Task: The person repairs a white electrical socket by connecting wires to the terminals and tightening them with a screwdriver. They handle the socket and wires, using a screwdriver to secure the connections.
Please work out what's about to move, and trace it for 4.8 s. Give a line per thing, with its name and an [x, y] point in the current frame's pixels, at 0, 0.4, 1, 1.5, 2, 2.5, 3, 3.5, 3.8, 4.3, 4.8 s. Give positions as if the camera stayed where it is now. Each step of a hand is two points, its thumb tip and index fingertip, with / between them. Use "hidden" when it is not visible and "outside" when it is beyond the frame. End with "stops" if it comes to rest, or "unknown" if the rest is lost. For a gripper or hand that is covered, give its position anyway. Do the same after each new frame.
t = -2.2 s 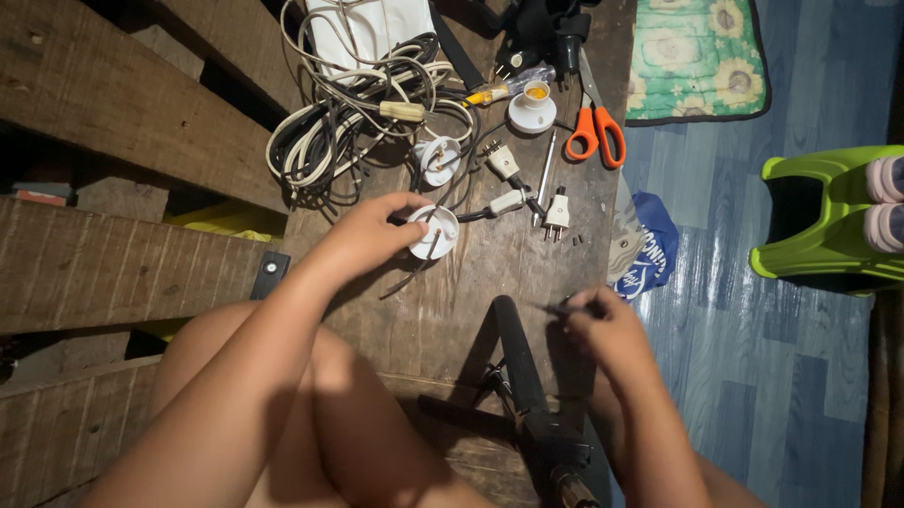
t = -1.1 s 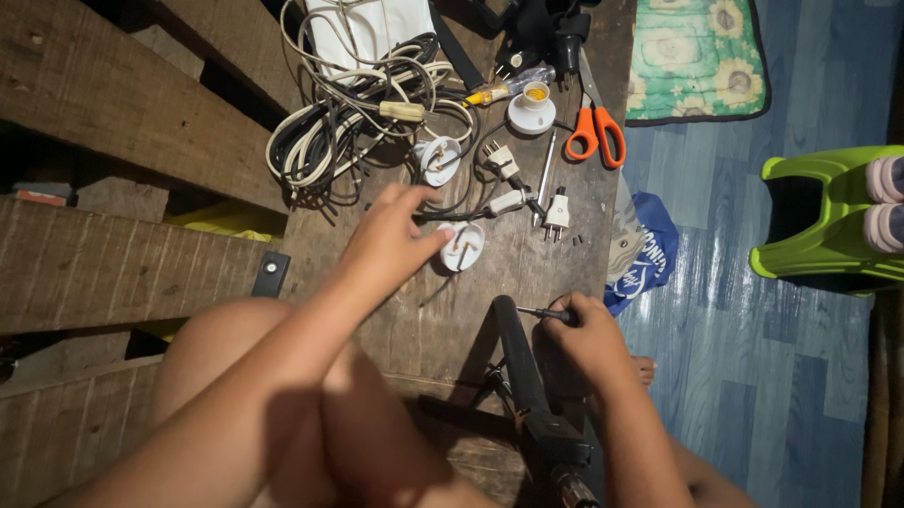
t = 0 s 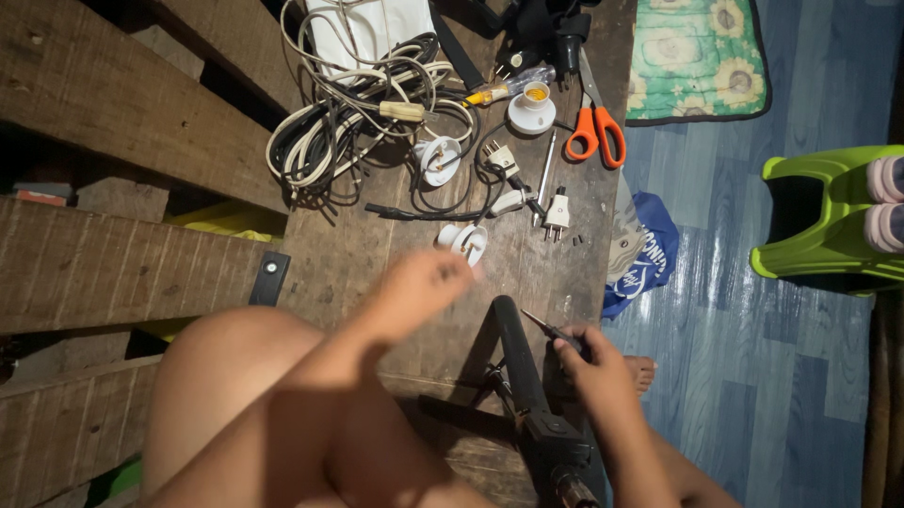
white lamp socket with looped black wires: [439, 159] [438, 159] [428, 188] [407, 175] [454, 201] [465, 205] [469, 205] [476, 201] [475, 200] [479, 203] [489, 217]
black-handled screwdriver: [559, 334] [556, 330] [537, 272] [505, 216] [512, 220] [516, 229] [520, 228] [528, 223] [523, 225] [531, 224] [531, 232]
left hand: [468, 280]/[467, 282] [430, 178]/[410, 177] [374, 181]/[385, 190] [366, 149]/[374, 162] [428, 181]/[448, 167] [439, 187]/[455, 171] [445, 188]/[460, 170] [461, 191]/[470, 165] [456, 187]/[466, 162] [468, 196]/[474, 170] [472, 209]/[479, 184]
right hand: [557, 345]/[559, 340] [552, 338]/[563, 333] [542, 286]/[542, 286] [496, 222]/[505, 218] [511, 236]/[528, 224] [515, 238]/[530, 230] [519, 240]/[535, 235] [536, 230]/[543, 243] [530, 230]/[539, 236] [534, 235]/[547, 226] [540, 251]/[548, 234]

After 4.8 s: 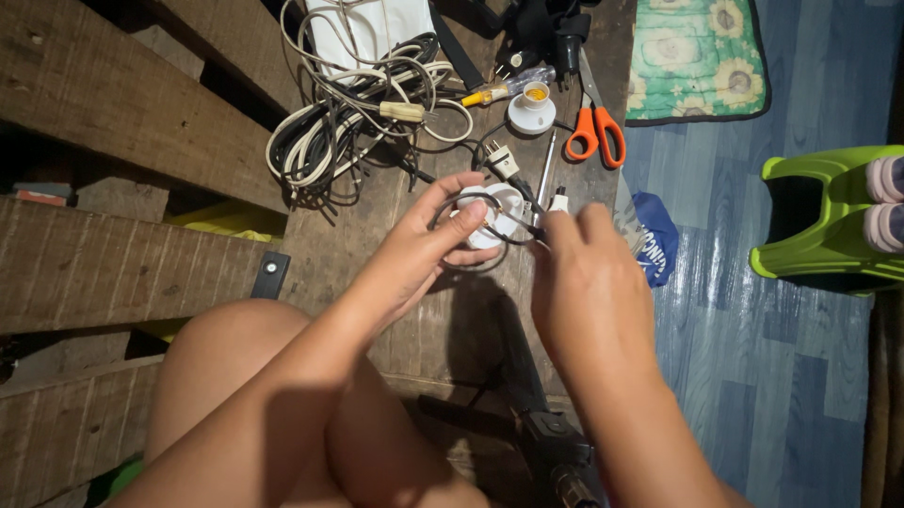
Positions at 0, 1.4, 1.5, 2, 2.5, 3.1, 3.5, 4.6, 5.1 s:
white lamp socket with looped black wires: [492, 216] [509, 236] [512, 239] [532, 220] [545, 247] [538, 248] [523, 230] [531, 245] [522, 242]
black-handled screwdriver: [534, 231] [568, 274] [571, 277] [586, 251] [592, 294] [593, 286] [594, 240] [596, 249] [584, 248]
left hand: [475, 208]/[482, 184] [493, 236]/[502, 200] [495, 237]/[505, 201] [505, 215]/[526, 188] [523, 231]/[547, 215] [524, 236]/[543, 216] [499, 215]/[521, 197] [495, 237]/[519, 211] [493, 237]/[510, 205]
right hand: [543, 250]/[552, 233] [582, 283]/[582, 281] [585, 287]/[588, 289] [591, 259]/[591, 270] [586, 309]/[598, 311] [601, 298]/[615, 305] [598, 256]/[610, 248] [610, 274]/[615, 247] [606, 273]/[620, 261]

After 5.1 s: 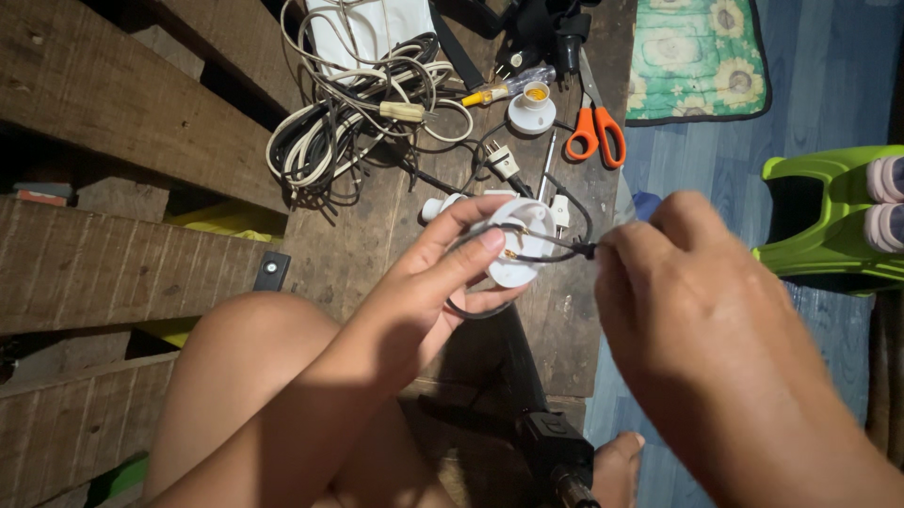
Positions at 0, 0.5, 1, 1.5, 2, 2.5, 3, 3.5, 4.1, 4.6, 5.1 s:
white lamp socket with looped black wires: [520, 243] [524, 247] [535, 253] [529, 227] [487, 229] [459, 222] [414, 196] [385, 199] [419, 193] [440, 197] [446, 197]
black-handled screwdriver: [582, 248] [596, 250] [621, 257] [621, 240] [560, 246] [536, 222] [488, 202] [455, 199] [478, 187] [506, 185] [510, 198]
left hand: [490, 238]/[508, 206] [491, 247]/[512, 214] [504, 248]/[525, 219] [500, 224]/[517, 193] [454, 212]/[478, 199] [424, 205]/[443, 189] [375, 183]/[394, 163] [344, 190]/[366, 171] [390, 181]/[404, 165] [415, 186]/[428, 169] [417, 185]/[433, 167]
right hand: [604, 274]/[618, 261] [629, 285]/[621, 253] [621, 276]/[623, 240] [634, 274]/[648, 227] [568, 269]/[570, 241] [554, 243]/[565, 213] [511, 234]/[514, 193] [473, 223]/[490, 206] [486, 196]/[500, 182] [526, 178]/[541, 178] [507, 216]/[535, 177]

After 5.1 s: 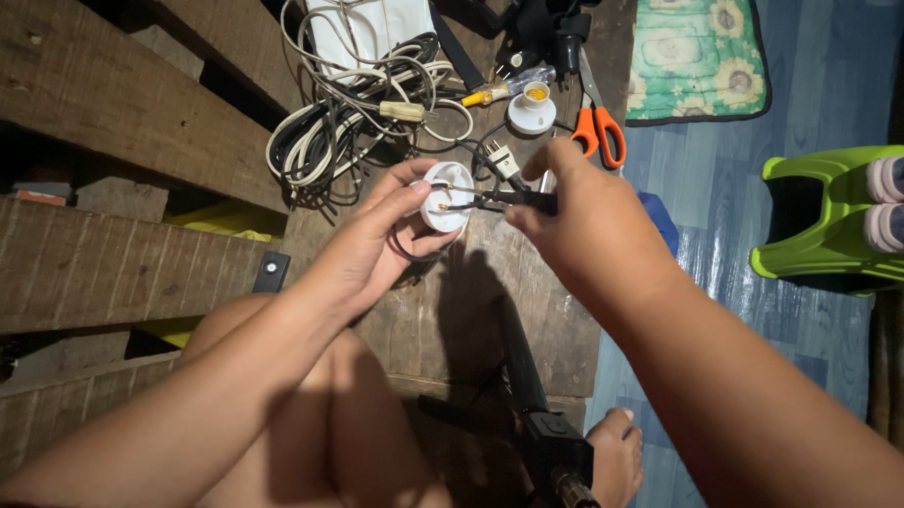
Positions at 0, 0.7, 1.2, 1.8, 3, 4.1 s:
right hand: [509, 215]/[536, 176] [509, 210]/[540, 198] [508, 200]/[554, 183] [518, 200]/[549, 216] [515, 211]/[538, 182] [530, 210]/[527, 172]

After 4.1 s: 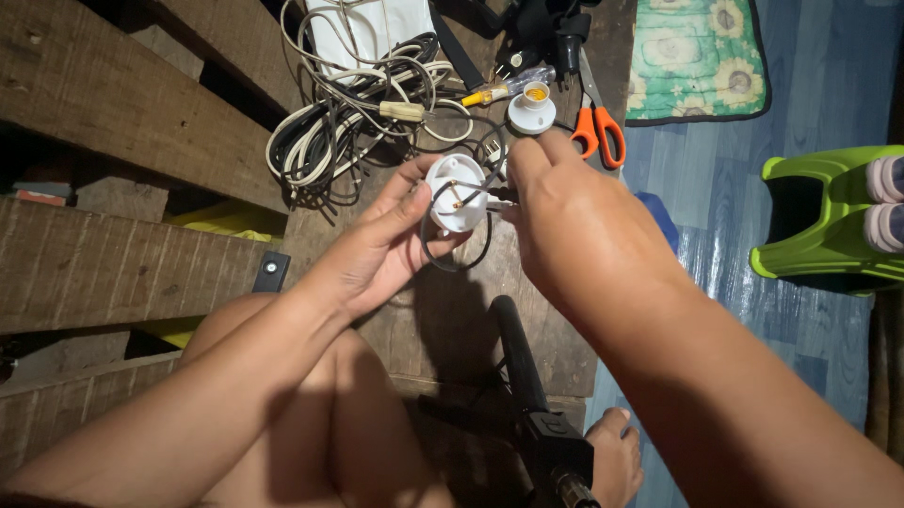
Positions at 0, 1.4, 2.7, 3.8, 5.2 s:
white lamp socket with looped black wires: [456, 193] [464, 206] [469, 207] [469, 214] [459, 215]
black-handled screwdriver: [501, 193] [511, 213] [507, 213] [506, 210] [475, 207]
left hand: [422, 187]/[446, 162] [434, 213]/[449, 177] [441, 212]/[457, 179] [433, 212]/[458, 181] [421, 211]/[451, 177]
right hand: [530, 210]/[526, 172] [519, 232]/[539, 215] [507, 223]/[533, 236] [535, 225]/[533, 200] [525, 245]/[519, 228]

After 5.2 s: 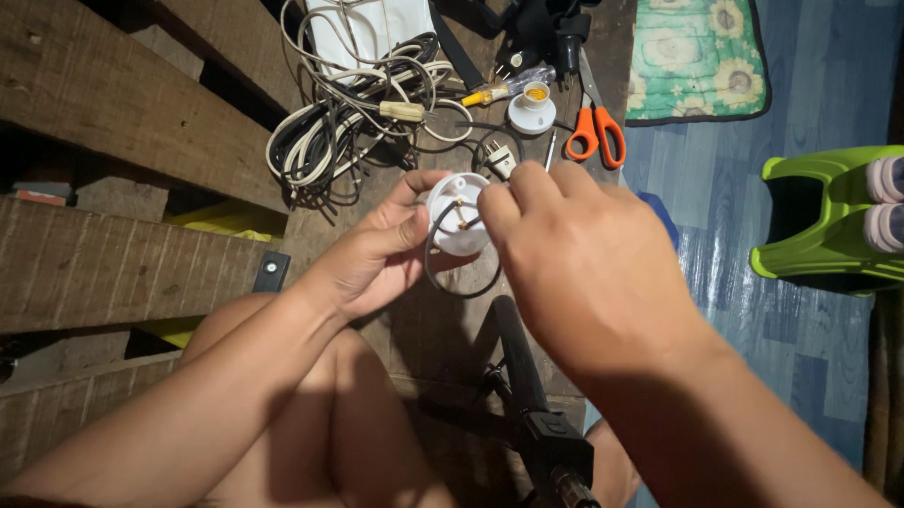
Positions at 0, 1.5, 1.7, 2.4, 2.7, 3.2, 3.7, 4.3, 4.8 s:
white lamp socket with looped black wires: [459, 214] [455, 195] [455, 197] [461, 205] [458, 201] [460, 204] [465, 212] [458, 197] [462, 204]
black-handled screwdriver: [475, 206] [503, 231] [506, 233] [497, 233] [478, 221] [474, 219] [480, 226] [485, 218] [491, 220]
left hand: [421, 211]/[451, 177] [412, 186]/[439, 161] [414, 190]/[440, 162] [420, 202]/[447, 168] [418, 199]/[445, 165] [416, 197]/[452, 169] [417, 193]/[459, 174] stops
right hand: [525, 244]/[519, 227] [492, 234]/[520, 230] [492, 237]/[522, 232] [503, 235]/[525, 256] [520, 253]/[517, 234] [532, 262]/[530, 241] [536, 251]/[521, 229] [518, 237]/[523, 233] [543, 242]/[525, 222]

